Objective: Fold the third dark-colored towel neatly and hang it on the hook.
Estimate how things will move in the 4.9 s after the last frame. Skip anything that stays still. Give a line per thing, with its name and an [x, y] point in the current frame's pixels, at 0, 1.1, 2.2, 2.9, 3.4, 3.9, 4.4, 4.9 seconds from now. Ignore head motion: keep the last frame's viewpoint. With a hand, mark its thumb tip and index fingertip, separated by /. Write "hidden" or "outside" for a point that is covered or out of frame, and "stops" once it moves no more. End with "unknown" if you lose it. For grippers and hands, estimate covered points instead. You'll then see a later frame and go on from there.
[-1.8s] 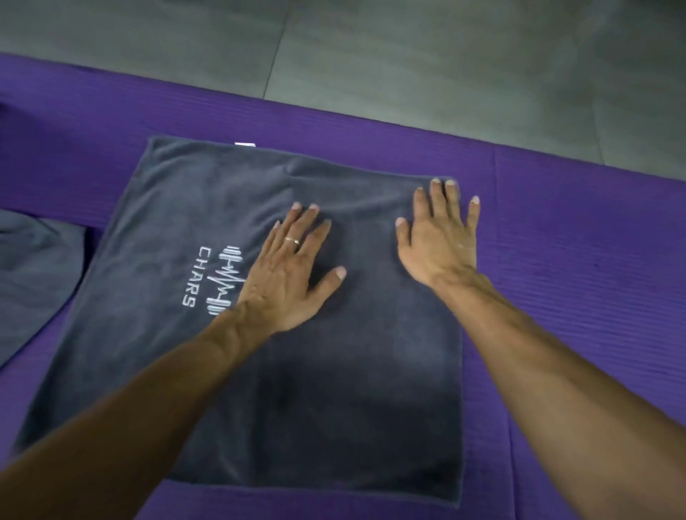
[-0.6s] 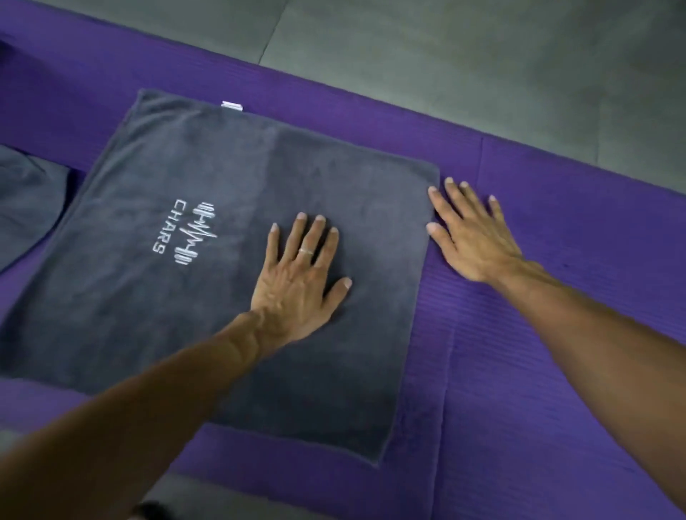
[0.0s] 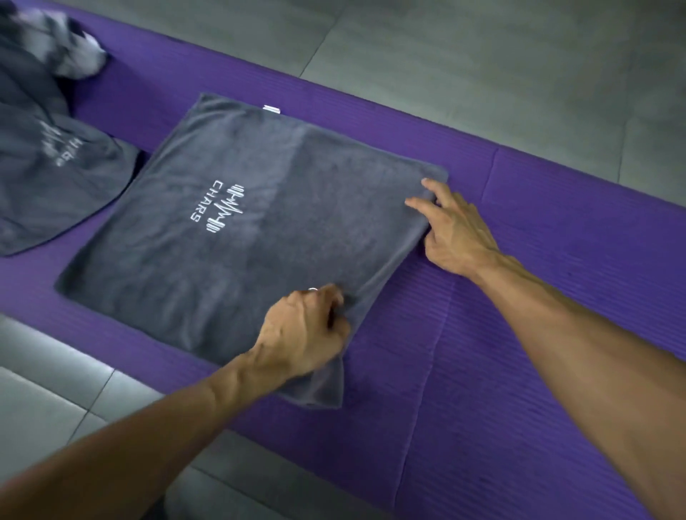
dark gray towel with white logo: [263, 241] [253, 240] [254, 239] [240, 231] [238, 209] [257, 224] [290, 247] [286, 247]
left hand: [339, 312]/[336, 308] [152, 237]/[148, 251] [206, 239]/[200, 206] [287, 288]/[273, 244] [244, 297]/[254, 298] [210, 277]/[218, 276] [203, 256]/[204, 259] [197, 231]/[199, 232]
right hand: [435, 231]/[411, 202] [296, 97]/[289, 94] [246, 125]/[251, 96] [313, 198]/[309, 168] [327, 230]/[320, 206] [350, 211]/[340, 209] [358, 192]/[359, 198] [333, 177]/[332, 177]

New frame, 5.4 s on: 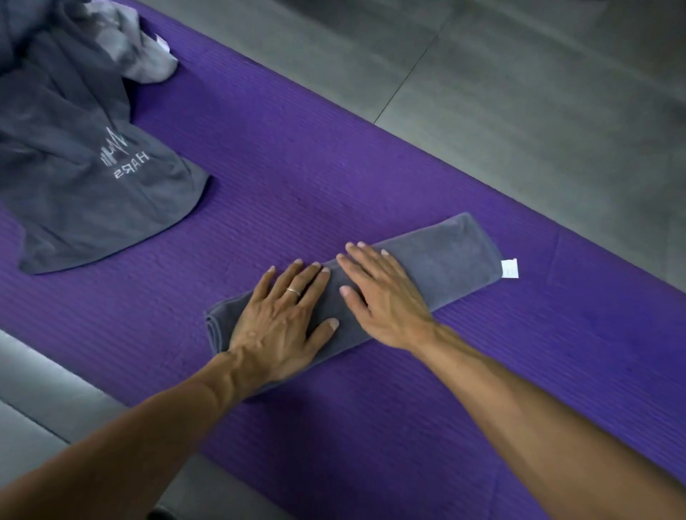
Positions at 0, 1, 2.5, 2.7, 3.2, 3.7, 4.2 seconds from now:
dark gray towel with white logo: [359, 300] [343, 301] [406, 302] [401, 307] [396, 312] [395, 307] [395, 299]
left hand: [334, 319]/[320, 275] [259, 388]/[278, 341] [377, 333]/[358, 296] [375, 330]/[347, 257] [373, 375]/[383, 338] [365, 385]/[381, 330] [401, 324]/[392, 288]
right hand: [345, 288]/[342, 258] [328, 298]/[337, 270] [441, 255]/[449, 254] [437, 265]/[449, 269] [403, 313]/[394, 271] [429, 310]/[419, 266] [419, 319]/[431, 275]

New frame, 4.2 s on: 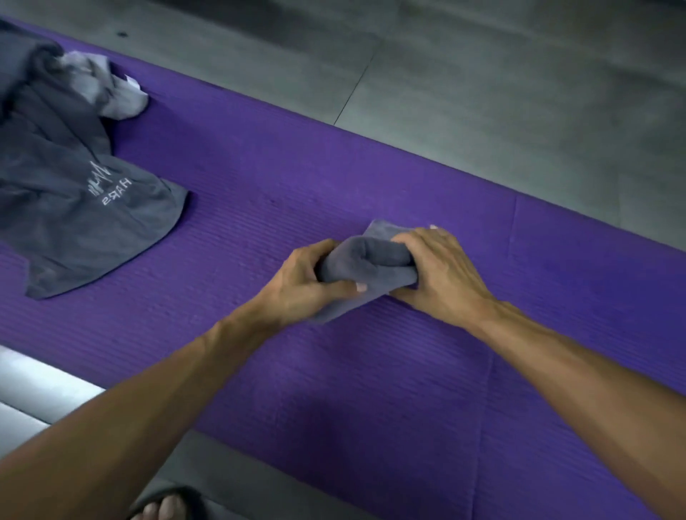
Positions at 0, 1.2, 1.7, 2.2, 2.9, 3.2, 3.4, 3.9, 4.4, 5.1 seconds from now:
dark gray towel with white logo: [362, 270] outside hidden hidden hidden hidden hidden hidden outside outside

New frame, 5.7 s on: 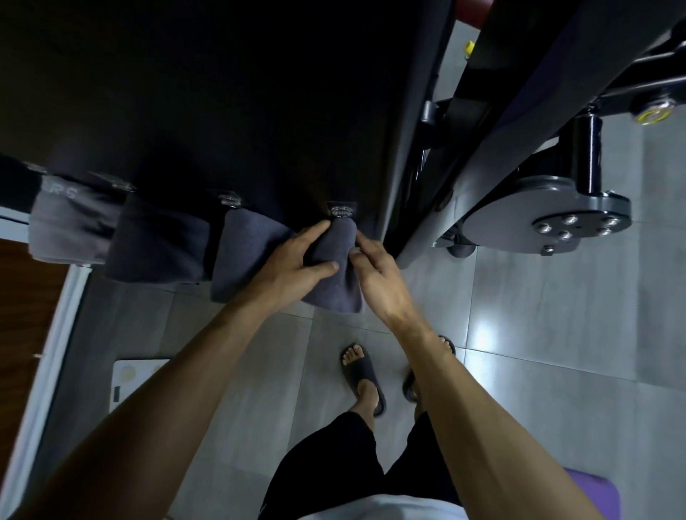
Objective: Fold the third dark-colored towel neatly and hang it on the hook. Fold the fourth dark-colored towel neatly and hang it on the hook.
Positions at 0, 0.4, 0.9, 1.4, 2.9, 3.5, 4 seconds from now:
dark gray towel with white logo: [338, 266] [346, 266] [334, 247] [334, 247] hidden hidden hidden
left hand: [336, 263]/[331, 218] [329, 264]/[318, 232] [400, 420]/[367, 396] outside outside outside outside
right hand: [350, 247]/[342, 232] [359, 257]/[358, 233] [384, 352]/[362, 329] outside outside outside outside

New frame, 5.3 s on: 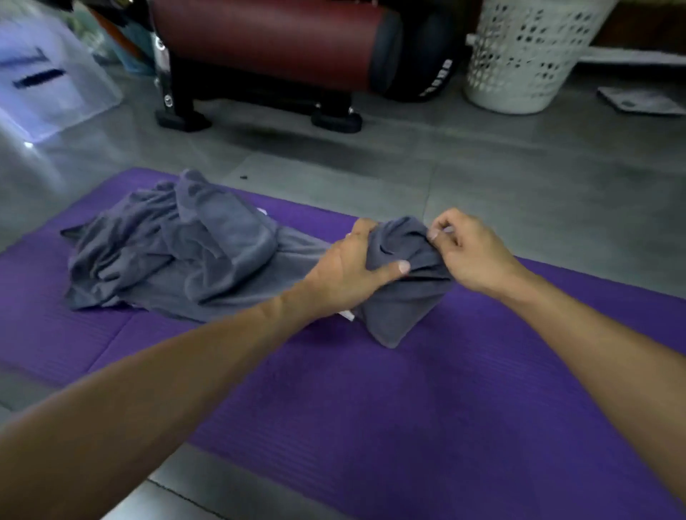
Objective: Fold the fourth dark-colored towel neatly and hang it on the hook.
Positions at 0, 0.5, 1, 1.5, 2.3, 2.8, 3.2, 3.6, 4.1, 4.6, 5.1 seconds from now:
dark gray towel with white logo: [289, 263] [424, 341] [424, 333] [517, 425] [417, 415] [411, 395] [390, 363] [364, 354] [369, 358] [386, 381] [437, 392]
left hand: [402, 265]/[380, 241] [443, 395]/[454, 361] [428, 373]/[422, 355] [404, 328]/[404, 340] [265, 351]/[261, 340] [260, 360]/[271, 348] [249, 356]/[250, 344] [235, 361]/[223, 338] [269, 346]/[258, 340] [384, 286]/[386, 264] [443, 291]/[444, 252]
right hand: [429, 229]/[429, 237] [534, 365]/[522, 348] [479, 392]/[471, 387] [516, 406]/[511, 362] [366, 297]/[369, 290] [341, 313]/[342, 287] [324, 281]/[328, 274] [299, 253]/[303, 237] [299, 244]/[312, 232] [431, 313]/[433, 310] [512, 325]/[509, 306]

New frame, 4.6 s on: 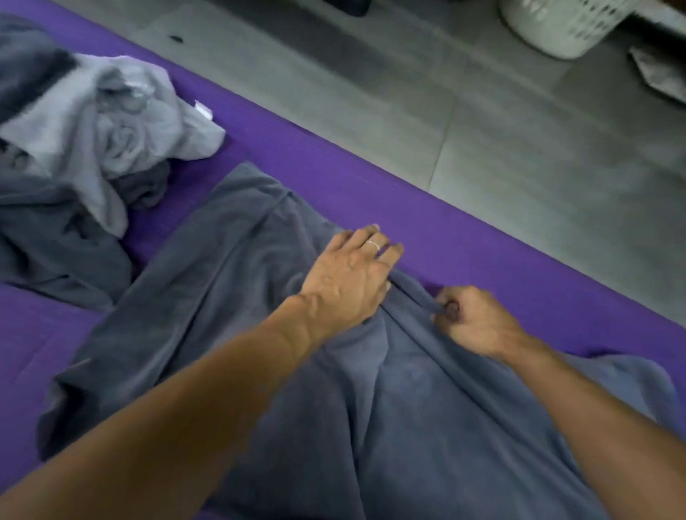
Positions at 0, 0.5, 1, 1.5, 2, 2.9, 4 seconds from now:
dark gray towel with white logo: [359, 391] [415, 401] [447, 404] [495, 408] [485, 379] [536, 426] [521, 423]
left hand: [387, 279]/[393, 244] [456, 291]/[467, 236] [507, 316]/[512, 272] [595, 358]/[593, 338] [629, 428]/[636, 387] outside outside
right hand: [434, 317]/[439, 316] [520, 339]/[517, 312] [634, 350]/[641, 344] outside outside outside outside

